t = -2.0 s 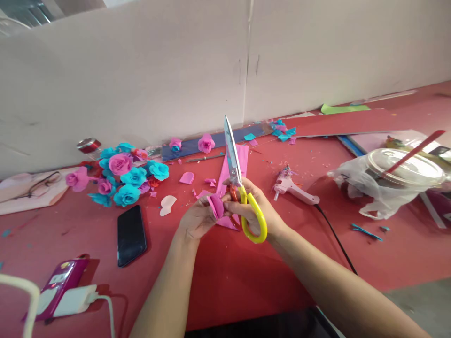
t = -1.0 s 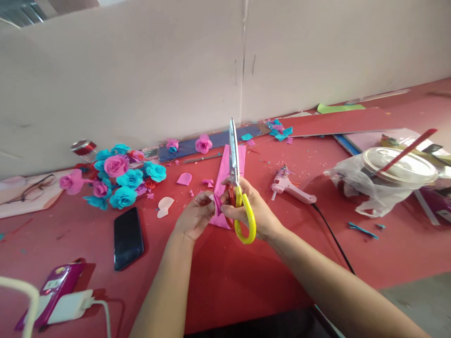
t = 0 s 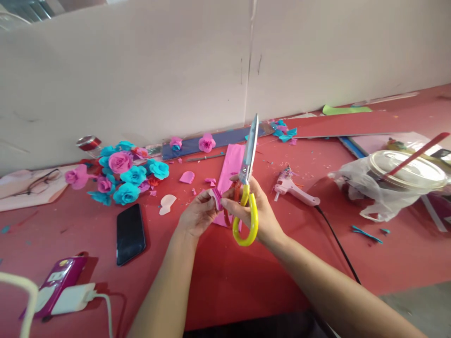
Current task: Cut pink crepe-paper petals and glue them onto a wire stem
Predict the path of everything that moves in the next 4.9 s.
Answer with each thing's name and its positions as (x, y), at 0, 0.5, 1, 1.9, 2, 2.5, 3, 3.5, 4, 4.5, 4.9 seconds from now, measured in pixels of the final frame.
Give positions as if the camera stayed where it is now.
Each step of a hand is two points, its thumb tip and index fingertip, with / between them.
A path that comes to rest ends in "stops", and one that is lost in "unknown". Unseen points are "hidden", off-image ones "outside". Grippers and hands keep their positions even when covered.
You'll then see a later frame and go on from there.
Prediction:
yellow-handled scissors: (245, 186) (242, 187) (242, 188) (240, 190) (239, 191) (238, 192) (238, 191) (239, 190) (237, 188) (253, 184) (244, 188)
folded pink crepe-paper petal stack: (216, 199) (216, 201) (217, 204) (211, 207) (211, 208) (214, 209) (212, 210) (213, 210) (215, 205) (216, 201) (217, 202)
left hand: (218, 200)/(216, 196) (220, 203)/(217, 198) (221, 204)/(216, 200) (216, 205)/(211, 204) (214, 205)/(210, 204) (216, 205)/(212, 207) (212, 207)/(208, 206) (215, 206)/(210, 208) (218, 207)/(213, 200) (216, 204)/(213, 199) (217, 203)/(215, 196)
right hand: (224, 203)/(232, 183) (222, 204)/(229, 186) (222, 205)/(227, 187) (218, 210)/(225, 190) (217, 212)/(225, 192) (215, 217)/(227, 193) (216, 217)/(227, 194) (220, 205)/(227, 189) (219, 215)/(228, 187) (229, 195)/(240, 181) (222, 206)/(230, 189)

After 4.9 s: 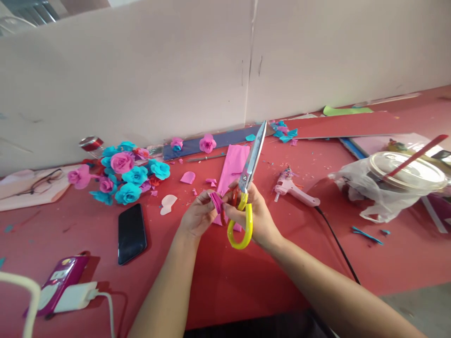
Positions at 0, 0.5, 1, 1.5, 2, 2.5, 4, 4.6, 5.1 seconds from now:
left hand: (218, 203)/(215, 196) (218, 201)/(216, 195) (218, 199)/(215, 197) (217, 198)/(217, 195) (217, 197)/(216, 195) (205, 188)/(214, 182) (217, 207)/(212, 197) stops
right hand: (222, 206)/(231, 190) (224, 203)/(234, 188) (225, 202)/(234, 187) (227, 198)/(234, 186) (229, 195)/(238, 183) (225, 197)/(233, 183) (222, 203)/(231, 189) (222, 206)/(229, 190) (220, 207)/(231, 189)

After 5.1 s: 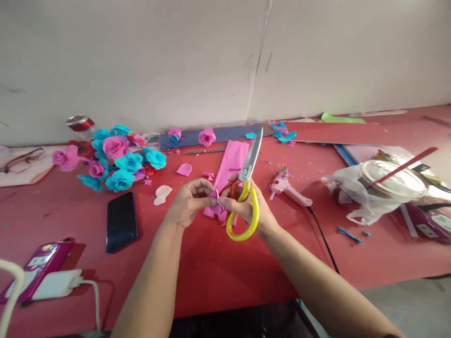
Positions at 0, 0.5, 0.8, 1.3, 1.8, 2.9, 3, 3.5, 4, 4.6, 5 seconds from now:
folded pink crepe-paper petal stack: (215, 197) (216, 198) (215, 201) (208, 192) hidden (201, 165) stops
pale pink petal template: hidden hidden (218, 198) (219, 192) (219, 191) (218, 190) (219, 190) (219, 191) (221, 189) (223, 189) (214, 198)
left hand: (218, 201)/(212, 191) (216, 203)/(210, 191) (215, 201)/(209, 190) (209, 192)/(208, 185) unknown
right hand: (221, 200)/(232, 183) (222, 199)/(227, 186) (224, 197)/(227, 184) (227, 189)/(235, 179) (228, 187)/(238, 179) (227, 184)/(235, 180) (227, 184)/(236, 180) (228, 184)/(236, 180) (230, 184)/(238, 179) (232, 186)/(242, 179) (219, 198)/(227, 187)

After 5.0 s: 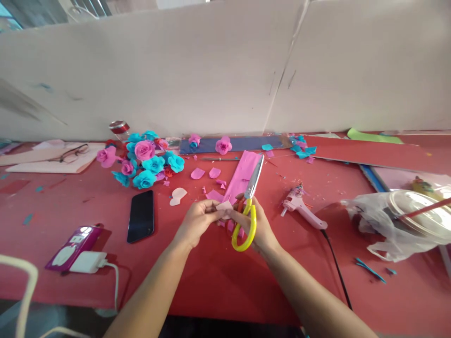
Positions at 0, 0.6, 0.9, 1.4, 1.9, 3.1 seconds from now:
yellow-handled scissors: (248, 199) (264, 195) (262, 197) (260, 198) (257, 198) (263, 196)
pale pink petal template: (225, 207) (239, 197) (239, 198) (237, 199) (233, 200) (238, 196)
pink crepe-paper offcut: (214, 196) (214, 196) (214, 196) (218, 195) (207, 200) (197, 200)
left hand: (225, 208)/(226, 207) (220, 180)/(216, 183) (209, 189)/(211, 186) (224, 193)/(225, 193) (209, 195)/(209, 187) (206, 202)/(207, 196)
right hand: (230, 208)/(239, 198) (244, 198)/(254, 192) (243, 199)/(254, 192) (242, 200)/(252, 193) (238, 202)/(248, 192) (242, 200)/(254, 192)

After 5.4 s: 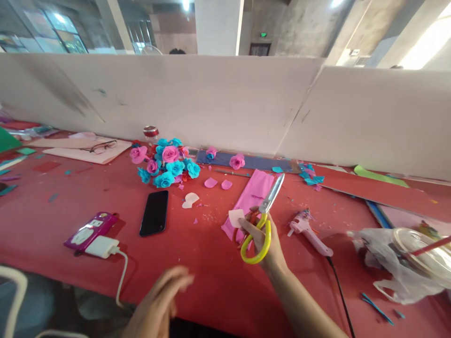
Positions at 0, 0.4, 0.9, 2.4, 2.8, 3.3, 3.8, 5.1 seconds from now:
yellow-handled scissors: (263, 215) (260, 212) (267, 207) (264, 210) (260, 210) (257, 211) (273, 210) (247, 218)
pale pink petal template: (236, 218) (219, 206) (203, 198) stops
small pale pink petal template: (187, 205) (187, 205) (187, 205) (227, 210) (225, 203) (217, 200) (209, 197) (232, 224)
small pink crepe-paper square: hidden hidden hidden hidden (237, 215) (217, 209) hidden (202, 206)
left hand: (188, 285)/(197, 254) (215, 205)/(219, 202) (191, 193)/(195, 193) (233, 216)/(230, 216) (235, 217)/(230, 208) (214, 206)/(213, 202) (212, 199)/(210, 193) (231, 223)/(229, 222)
right hand: (242, 219)/(251, 211) (240, 218)/(249, 211) (251, 209)/(257, 203) (252, 209)/(256, 206) (242, 218)/(252, 206) (242, 216)/(250, 206) (259, 212)/(261, 204) (249, 224)/(246, 218)

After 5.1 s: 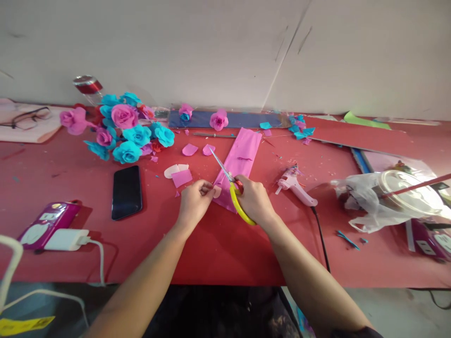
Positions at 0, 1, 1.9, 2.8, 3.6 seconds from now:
yellow-handled scissors: (233, 183) (232, 183) (240, 175) (243, 272) (276, 279)
left hand: (216, 191)/(214, 190) (218, 193)/(209, 190) (218, 192)/(213, 193) (231, 199)/(222, 194) (215, 196)/(209, 191)
right hand: (235, 189)/(232, 183) (235, 190)/(232, 184) (232, 183)/(234, 176) (247, 269)/(220, 299) (280, 277)/(270, 316)

